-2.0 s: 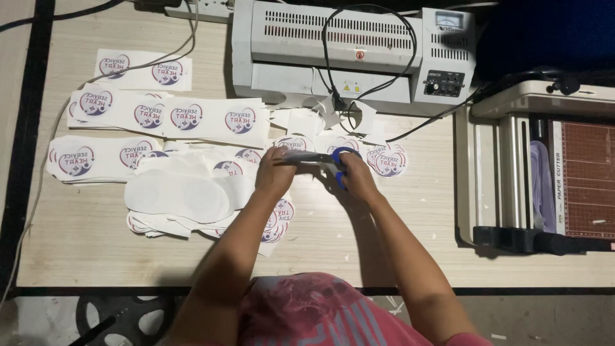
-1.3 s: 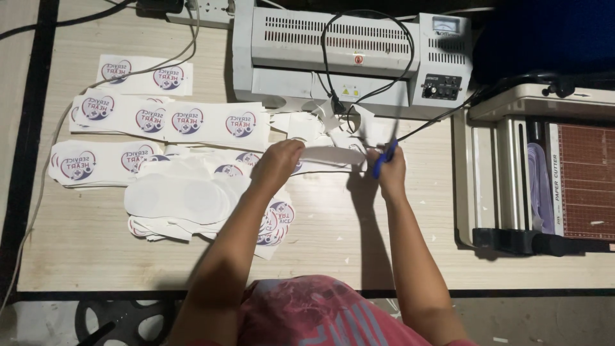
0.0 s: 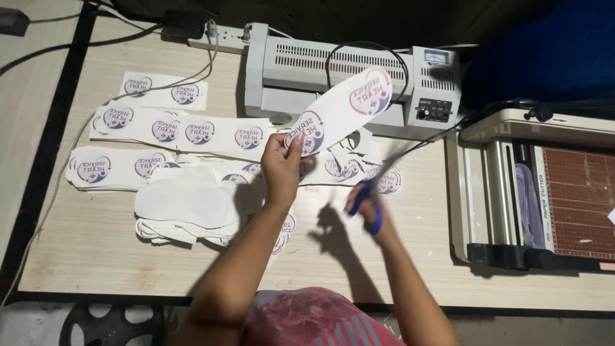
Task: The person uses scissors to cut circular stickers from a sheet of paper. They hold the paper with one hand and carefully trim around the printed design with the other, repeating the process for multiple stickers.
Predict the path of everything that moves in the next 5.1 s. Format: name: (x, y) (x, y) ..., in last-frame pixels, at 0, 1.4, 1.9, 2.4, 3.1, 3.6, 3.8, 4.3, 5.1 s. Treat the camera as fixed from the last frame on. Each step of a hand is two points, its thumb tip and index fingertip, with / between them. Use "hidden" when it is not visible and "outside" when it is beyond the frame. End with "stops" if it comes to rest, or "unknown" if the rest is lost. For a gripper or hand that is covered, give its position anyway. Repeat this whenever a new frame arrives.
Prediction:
blue-handled scissors: (375, 187) (342, 183) (350, 183) (349, 185) (352, 183) (352, 178) (349, 178) (370, 156) (339, 184)
white paper strip with printed logo: (348, 106) (370, 107) (379, 128) (381, 149) (380, 161) (365, 151) (325, 163) hidden hidden
round Service Heart sticker: (305, 133) (325, 139) (332, 147) (327, 147) (329, 150) (326, 148) (321, 147) (327, 166) (313, 142)
left hand: (300, 138)/(299, 140) (319, 144)/(319, 140) (328, 151)/(330, 142) (320, 147)/(320, 134) (323, 147)/(322, 138) (318, 143)/(320, 134) (311, 137)/(319, 127) (332, 156)/(334, 141) (315, 145)/(317, 132)
right hand: (359, 206)/(354, 193) (325, 210)/(328, 205) (342, 213)/(335, 201) (334, 213)/(338, 206) (338, 211)/(341, 204) (346, 206)/(344, 200) (344, 208)/(345, 202) (341, 179)/(344, 175) (337, 223)/(320, 197)

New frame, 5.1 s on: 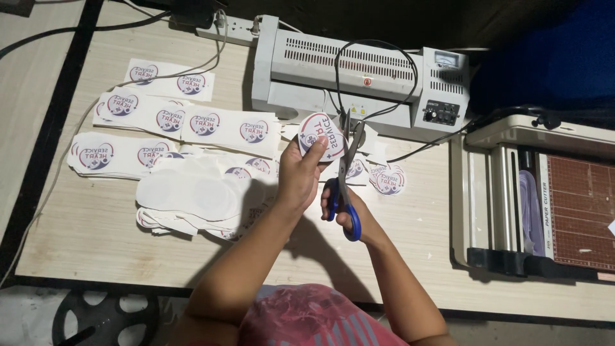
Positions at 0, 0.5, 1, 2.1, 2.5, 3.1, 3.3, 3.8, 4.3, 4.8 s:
blue-handled scissors: (344, 181) (345, 180) (350, 182) (348, 182) (345, 184) (345, 184) (345, 184) (356, 174) (377, 155) (347, 181)
round Service Heart sticker: (321, 136) (320, 136) (325, 140) (331, 147) (335, 151) (336, 151) (335, 151) (331, 163) (342, 159) (322, 143)
left hand: (323, 140)/(326, 127) (321, 137)/(325, 128) (329, 142)/(330, 136) (336, 149)/(336, 145) (341, 152)/(340, 151) (340, 154)/(342, 149) (339, 153)/(338, 149) (326, 160)/(328, 137) (344, 165)/(343, 158) (323, 144)/(323, 135)
right hand: (342, 219)/(324, 193) (345, 217)/(332, 200) (360, 222)/(342, 203) (351, 221)/(339, 209) (356, 220)/(331, 208) (354, 215)/(332, 203) (352, 215)/(334, 202) (337, 201)/(339, 199) (350, 168)/(345, 164) (352, 220)/(332, 202)

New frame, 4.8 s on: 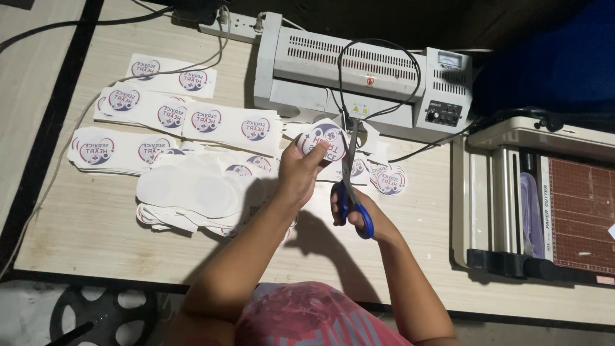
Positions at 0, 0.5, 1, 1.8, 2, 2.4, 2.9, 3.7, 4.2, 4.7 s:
round Service Heart sticker: (324, 142) (324, 142) (321, 144) (315, 145) (316, 144) (319, 142) (325, 152) (328, 158) stops
left hand: (324, 143)/(324, 134) (324, 142)/(324, 133) (323, 144)/(325, 136) (319, 145)/(321, 134) (319, 143)/(321, 133) (315, 136)/(319, 135) (325, 146)/(324, 154) (329, 146)/(316, 161) (327, 147)/(319, 160) (329, 150)/(321, 161)
right hand: (353, 219)/(332, 201) (351, 213)/(338, 201) (354, 217)/(349, 206) (348, 219)/(349, 206) (347, 220)/(348, 208) (349, 220)/(347, 210) (356, 220)/(353, 209) (363, 220)/(351, 208) (353, 219)/(349, 208) (360, 222)/(342, 207)

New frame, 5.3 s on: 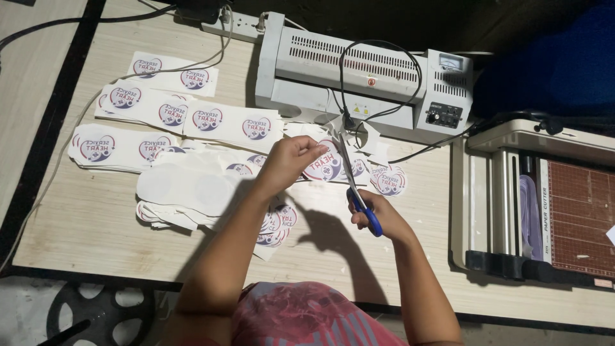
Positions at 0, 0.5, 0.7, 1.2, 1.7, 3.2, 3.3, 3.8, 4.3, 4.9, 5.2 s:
blue-handled scissors: (352, 184) (357, 190) (355, 186) (351, 186) (351, 186) (378, 157) (395, 156) (432, 165) (413, 159) (348, 161) (353, 154)
white paper strip with printed logo: hidden hidden hidden hidden hidden hidden hidden (351, 154) (351, 154) (334, 164) (328, 164)
round Service Heart sticker: (321, 161) (317, 165) (314, 160) (317, 163) (313, 162) (344, 173) (353, 172) (399, 170) (389, 170) (394, 178) (394, 178)
left hand: (325, 149)/(322, 159) (322, 150)/(321, 155) (317, 149)/(317, 152) (321, 149)/(319, 147) (319, 148)/(318, 144) (340, 168)/(339, 162) (348, 168)/(346, 165) (396, 171)/(391, 165) (389, 189)/(392, 182) (323, 178)/(316, 157) (316, 177)/(315, 156)
right hand: (350, 221)/(350, 207) (354, 225)/(363, 215) (352, 220)/(361, 213) (364, 223)/(350, 207) (351, 221)/(352, 209) (355, 169)/(362, 166) (375, 164)/(380, 164) (409, 174)/(416, 174) (409, 175)/(416, 169) (351, 171)/(355, 158) (351, 173)/(352, 159)

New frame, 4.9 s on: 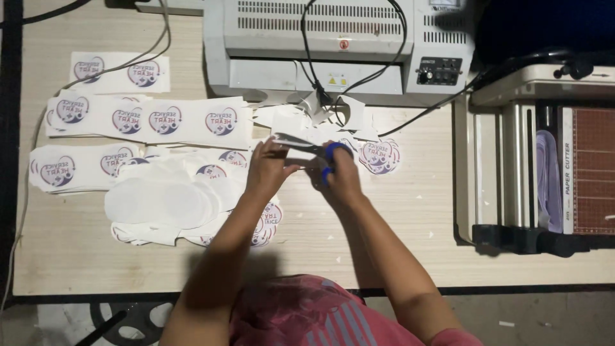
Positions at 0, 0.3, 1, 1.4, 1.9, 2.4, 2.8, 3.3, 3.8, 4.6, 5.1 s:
blue-handled scissors: (319, 151) (328, 138) (340, 138) (347, 135) (353, 127) (350, 144) (303, 194) (304, 187) (307, 183) (312, 187) (309, 190)
white paper strip with printed logo: (307, 152) (303, 150) (302, 148) (306, 139) (320, 124) (307, 160) (268, 100) (266, 112) (266, 111) (277, 105) (296, 115)
left hand: (297, 169)/(287, 146) (290, 168)/(286, 145) (285, 171)/(289, 149) (283, 155)/(284, 152) (294, 145)/(299, 141) (289, 154)/(288, 145) (260, 134)/(259, 132) (277, 155)/(279, 150) (277, 155)/(276, 145) (260, 147)/(256, 141) (273, 151)/(268, 148)
right hand: (324, 161)/(326, 147) (328, 160)/(328, 144) (331, 155)/(333, 140) (332, 151)/(337, 141) (323, 144)/(330, 140) (332, 154)/(336, 143) (303, 233)/(293, 202) (305, 234)/(285, 199) (302, 224)/(295, 200) (302, 224)/(309, 205) (312, 236)/(307, 209)

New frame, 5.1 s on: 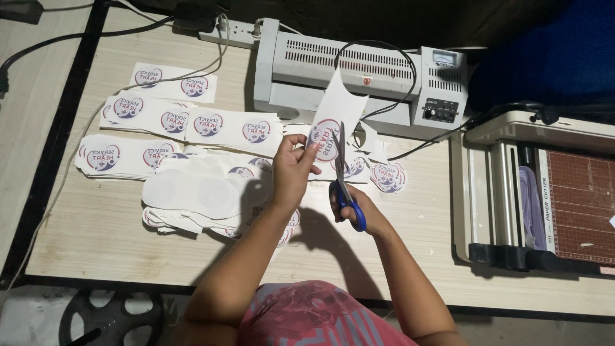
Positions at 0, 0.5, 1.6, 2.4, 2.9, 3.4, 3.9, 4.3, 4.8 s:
white paper strip with printed logo: (334, 120) (338, 124) (340, 128) (334, 144) (318, 147) (324, 143) (325, 135) (328, 140) (325, 136)
left hand: (316, 144)/(310, 143) (324, 151)/(317, 145) (324, 151)/(320, 146) (314, 148)/(316, 140) (303, 139)/(307, 133) (317, 134)/(318, 128) (310, 134)/(306, 132) (332, 148)/(333, 149) (328, 146)/(327, 150)
right hand: (345, 214)/(334, 202) (341, 214)/(324, 205) (343, 206)/(331, 198) (347, 209)/(340, 199) (340, 216)/(343, 204) (346, 204)/(344, 200) (340, 202)/(342, 198) (346, 204)/(338, 195) (341, 201)/(338, 195)

